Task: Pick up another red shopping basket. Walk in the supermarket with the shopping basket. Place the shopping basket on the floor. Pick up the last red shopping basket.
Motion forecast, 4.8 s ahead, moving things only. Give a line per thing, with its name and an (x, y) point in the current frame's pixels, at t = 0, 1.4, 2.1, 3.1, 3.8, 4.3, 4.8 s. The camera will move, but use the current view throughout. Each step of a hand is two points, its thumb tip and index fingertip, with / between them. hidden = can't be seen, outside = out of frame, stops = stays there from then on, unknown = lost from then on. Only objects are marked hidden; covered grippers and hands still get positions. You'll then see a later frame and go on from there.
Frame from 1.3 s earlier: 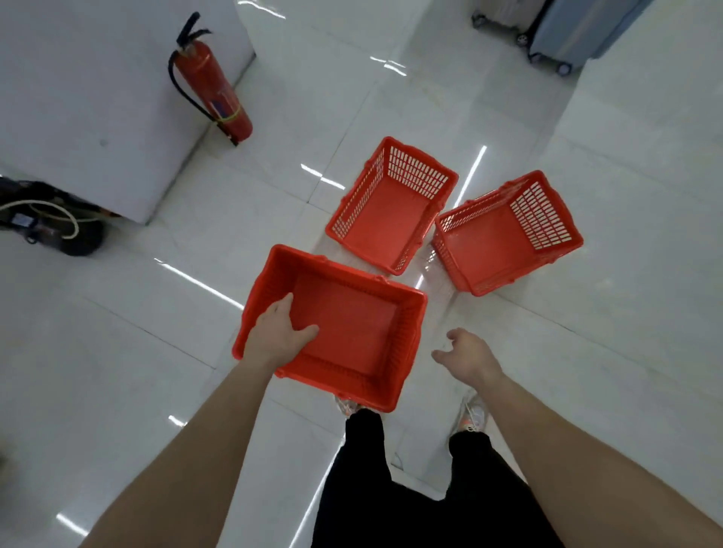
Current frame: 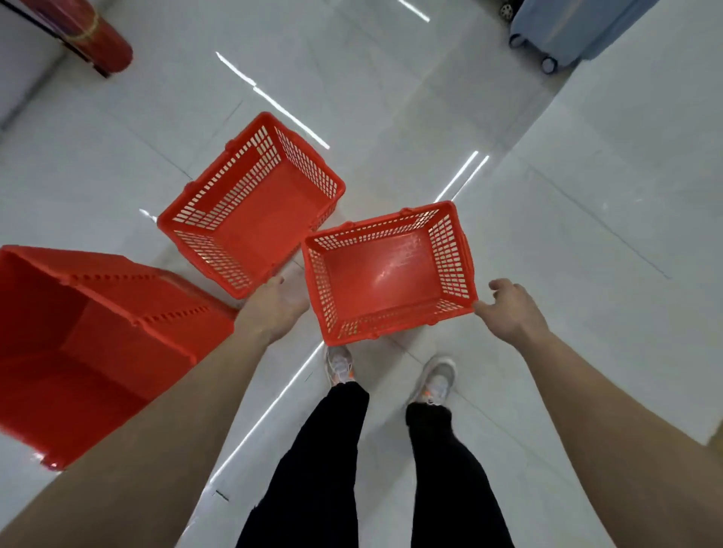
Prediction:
red shopping basket: (387, 272) (337, 315) outside (1, 395) (31, 379) stops
left hand: (313, 293)/(281, 282) (73, 350)/(65, 343) outside outside outside outside (19, 290)/(36, 293)
right hand: (469, 301)/(491, 288) (608, 314)/(621, 291) outside (16, 523)/(36, 518) (72, 523)/(148, 452) (301, 489)/(382, 383) (239, 141)/(278, 87)

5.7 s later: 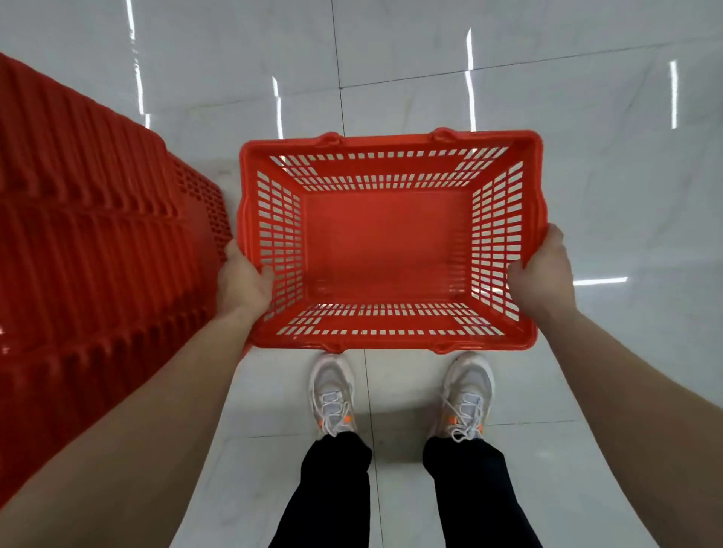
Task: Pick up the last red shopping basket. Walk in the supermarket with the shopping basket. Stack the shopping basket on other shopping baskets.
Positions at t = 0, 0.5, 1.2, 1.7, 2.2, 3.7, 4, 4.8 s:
red shopping basket: (391, 241) (444, 352) hidden hidden hidden outside outside (37, 160)
stack of red shopping baskets: (96, 260) (96, 260) (96, 260) (96, 260) hidden (184, 226) (214, 210) (263, 220)
left hand: (268, 265)/(241, 248) (111, 327)/(105, 290) unknown
right hand: (511, 256)/(538, 231) outside unknown

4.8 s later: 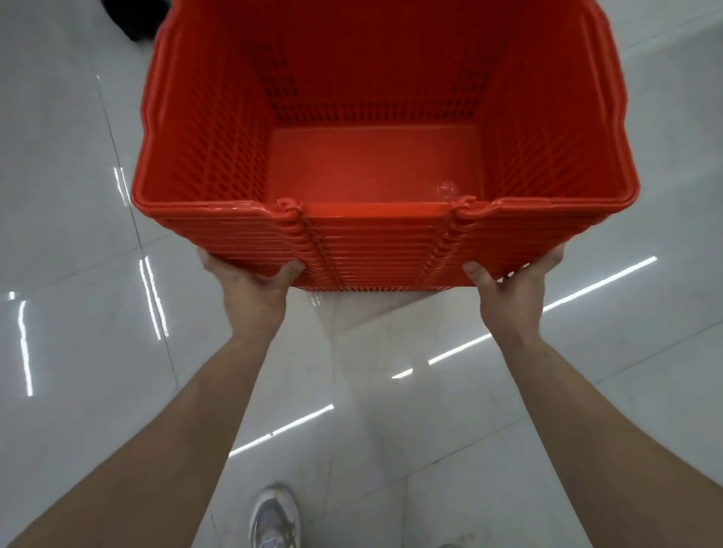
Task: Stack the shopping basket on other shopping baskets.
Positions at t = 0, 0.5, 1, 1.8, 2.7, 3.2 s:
red shopping basket: (382, 119) outside outside outside outside outside
stack of red shopping baskets: (378, 243) (367, 114) (353, 26) outside (312, 7) outside
left hand: (302, 254)/(206, 237) (302, 105)/(218, 102) outside outside outside outside
right hand: (465, 255)/(552, 227) (437, 89)/(502, 62) outside outside outside outside

